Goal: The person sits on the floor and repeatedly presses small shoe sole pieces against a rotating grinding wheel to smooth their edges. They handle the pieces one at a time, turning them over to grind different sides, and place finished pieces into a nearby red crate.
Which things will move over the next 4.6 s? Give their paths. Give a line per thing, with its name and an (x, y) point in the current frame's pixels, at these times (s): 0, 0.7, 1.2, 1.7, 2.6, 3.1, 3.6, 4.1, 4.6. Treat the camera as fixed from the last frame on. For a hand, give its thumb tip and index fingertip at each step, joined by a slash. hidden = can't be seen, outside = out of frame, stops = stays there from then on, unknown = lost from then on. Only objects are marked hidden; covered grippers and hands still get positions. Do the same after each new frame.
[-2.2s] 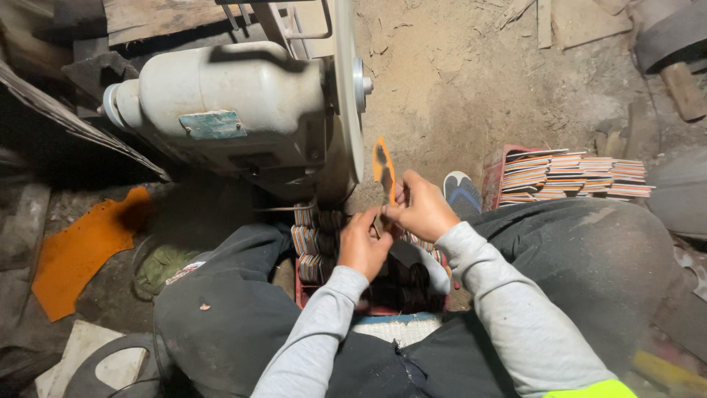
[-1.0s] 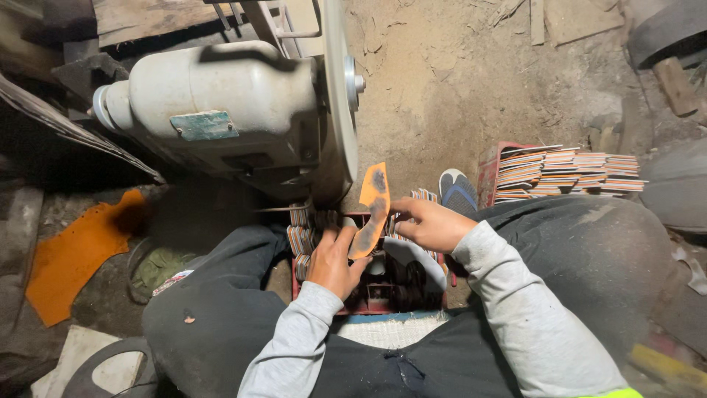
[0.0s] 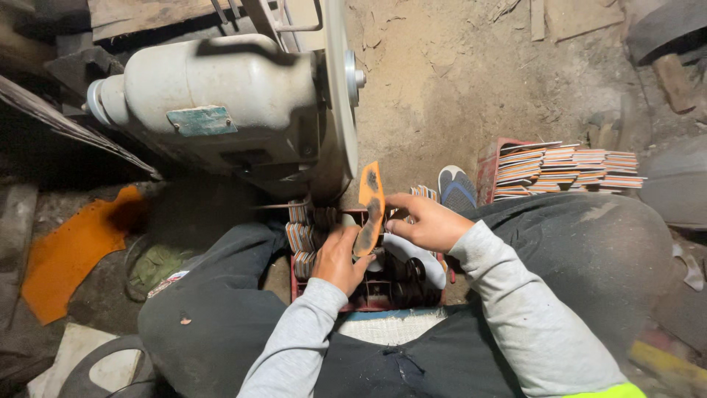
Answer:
orange curved sole piece: (372, 208) (404, 242) (406, 241) (429, 250) stops
grey and white curved sole piece: (349, 223) (356, 235) (357, 232) (377, 241) (370, 172) (361, 168) (364, 171) (375, 187) (359, 156)
left hand: (373, 258)/(359, 231) (354, 261)/(360, 249) (364, 255)/(359, 257) (374, 252)/(371, 247) (381, 215)/(384, 206) (373, 211)/(372, 197) (374, 219)/(368, 197) (374, 238)/(358, 210) (368, 192)/(371, 187)
right hand: (385, 226)/(374, 206) (421, 243)/(420, 235) (402, 238)/(407, 215) (401, 241)/(397, 235) (380, 175)/(377, 145) (385, 177)/(366, 149) (382, 176)/(367, 155) (399, 187)/(380, 170) (375, 159)/(362, 127)

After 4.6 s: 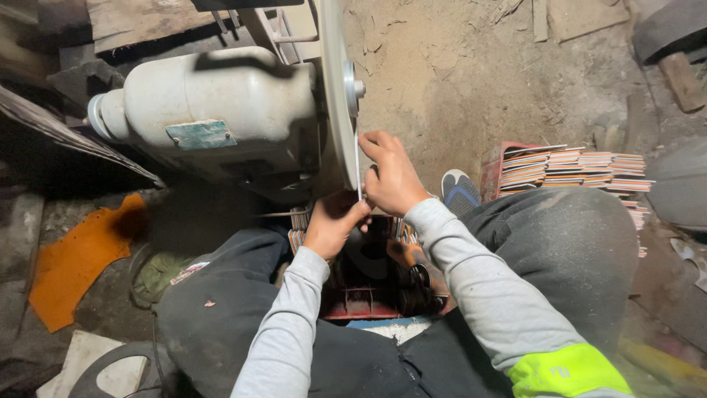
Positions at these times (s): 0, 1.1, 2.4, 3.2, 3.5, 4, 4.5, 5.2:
grey and white curved sole piece: (358, 168) (360, 180) (360, 175) (369, 210) (361, 176) (361, 194) (360, 185) (358, 219)
left hand: (368, 204)/(370, 199) (369, 226)/(372, 226) (382, 211)/(375, 196) (387, 249)/(365, 213) (378, 212)/(376, 196) (386, 243)/(380, 220) (381, 233)/(375, 207) (364, 258)/(335, 235)
right hand: (374, 171)/(361, 139) (380, 198)/(363, 163) (384, 175)/(361, 150) (401, 207)/(381, 199) (379, 173)/(359, 152) (386, 201)/(366, 182) (376, 185)/(360, 160) (395, 230)/(380, 217)

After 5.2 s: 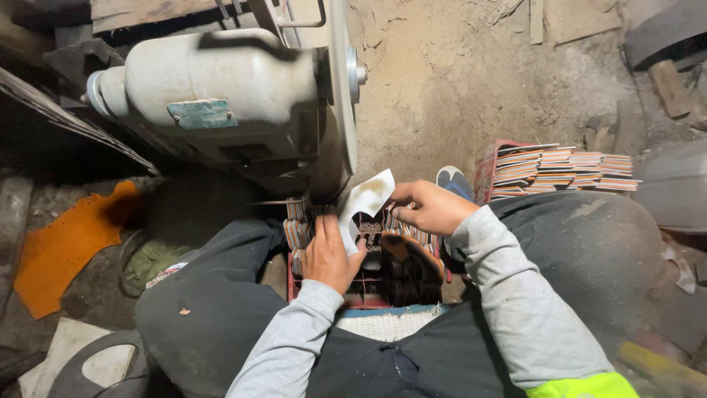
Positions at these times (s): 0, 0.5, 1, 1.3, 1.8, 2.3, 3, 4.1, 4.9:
orange curved sole piece: (415, 248) (415, 248) (415, 248) (415, 248) (415, 248) (405, 243) (389, 236) hidden hidden
grey and white curved sole piece: (358, 203) (358, 170) (361, 207) (362, 209) (385, 241) (398, 249) (382, 222) (389, 229) (389, 202)
left hand: (362, 243)/(334, 219) (374, 213)/(374, 195) (384, 250)/(357, 212) (366, 251)/(339, 220) (395, 297)/(389, 277) (385, 257)/(365, 239) (358, 222)/(359, 215) (357, 212)/(340, 195) (387, 198)/(388, 184)
right hand: (394, 214)/(379, 202) (374, 176)/(359, 157) (386, 208)/(370, 197) (391, 223)/(384, 215) (396, 236)/(395, 228) (419, 260)/(425, 233) (395, 243)/(398, 220) (387, 216)/(393, 185) (405, 189)/(415, 178)

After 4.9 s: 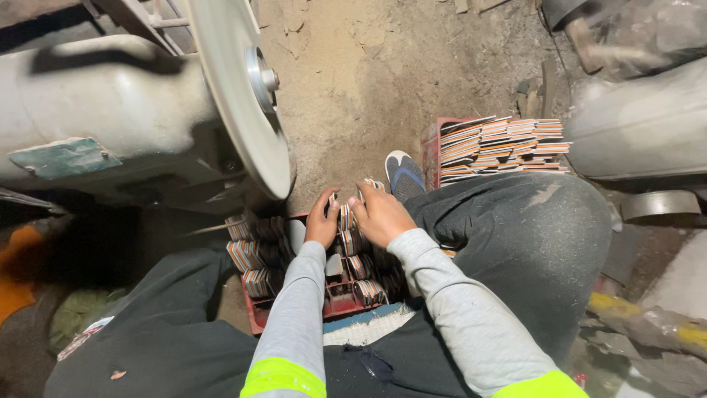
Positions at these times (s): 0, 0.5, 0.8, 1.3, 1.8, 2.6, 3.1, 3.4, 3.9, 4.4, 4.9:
grey and white curved sole piece: (300, 240) (328, 265) (306, 242) (308, 225) (317, 198) (317, 221) (292, 172) (297, 181) (297, 176) (295, 187) (294, 167)
left hand: (339, 203)/(337, 189) (327, 198)/(318, 189) (297, 235)/(286, 227) (285, 273)/(263, 253) (328, 258)/(319, 223) (316, 278)/(303, 246) (305, 219)/(307, 204) (313, 238)/(309, 212) (315, 238)/(309, 212) (314, 251)/(317, 226) (307, 218)/(305, 198)
right hand: (354, 199)/(364, 183) (342, 260)/(339, 249) (313, 272)/(314, 269) (310, 262)/(312, 238) (326, 242)/(316, 187) (344, 240)/(322, 223) (308, 179)/(284, 147) (314, 201)/(292, 171) (318, 204)/(298, 169) (315, 220)/(291, 179) (309, 192)/(289, 147)

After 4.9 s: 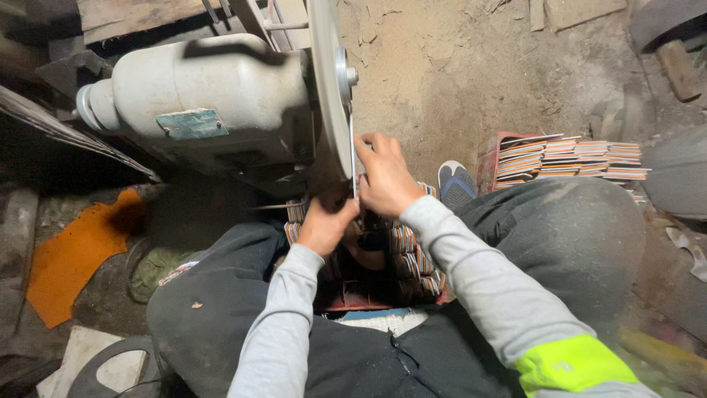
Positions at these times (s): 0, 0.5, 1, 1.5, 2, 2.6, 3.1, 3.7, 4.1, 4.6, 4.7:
grey and white curved sole piece: (353, 158) (362, 208) (376, 203) (355, 183) (379, 208) (363, 191) (352, 168) (353, 177) (354, 189) (349, 162) (348, 161)
left hand: (361, 201)/(360, 184) (375, 264)/(371, 243) (386, 257)/(374, 226) (369, 240)/(370, 213) (395, 266)/(379, 234) (378, 229)/(367, 205) (368, 204)/(371, 195) (369, 217)/(367, 202) (373, 233)/(369, 220) (369, 202)/(367, 194) (368, 201)/(365, 194)
right hand: (365, 179)/(354, 137) (377, 231)/(360, 189) (395, 223)/(374, 190) (378, 209)/(356, 166) (397, 222)/(389, 193) (388, 161)/(372, 166) (373, 172)/(354, 147) (375, 176)/(359, 159) (377, 192)/(357, 172) (363, 164)/(347, 142) (364, 163)/(346, 139)

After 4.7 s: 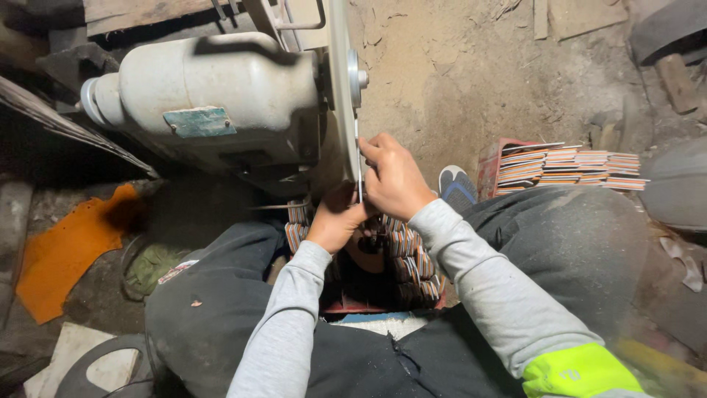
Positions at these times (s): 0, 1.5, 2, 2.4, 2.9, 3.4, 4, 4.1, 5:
grey and white curved sole piece: (359, 163) (361, 210) (370, 185) (361, 171) (376, 223) (380, 181) (362, 166) (361, 174) (406, 245)
left hand: (378, 204)/(375, 197) (368, 243)/(353, 235) (381, 227)/(372, 212) (375, 217)/(373, 208) (362, 249)/(354, 211) (392, 232)/(380, 202) (374, 209)/(377, 195) (374, 221)/(376, 203) (365, 258)/(367, 254)
right hand: (376, 165)/(359, 140) (401, 214)/(385, 199) (397, 186)/(374, 176) (387, 181)/(363, 157) (395, 210)/(384, 206) (384, 202)/(396, 190) (374, 184)/(366, 148) (374, 197)/(365, 160) (422, 243)/(421, 232)

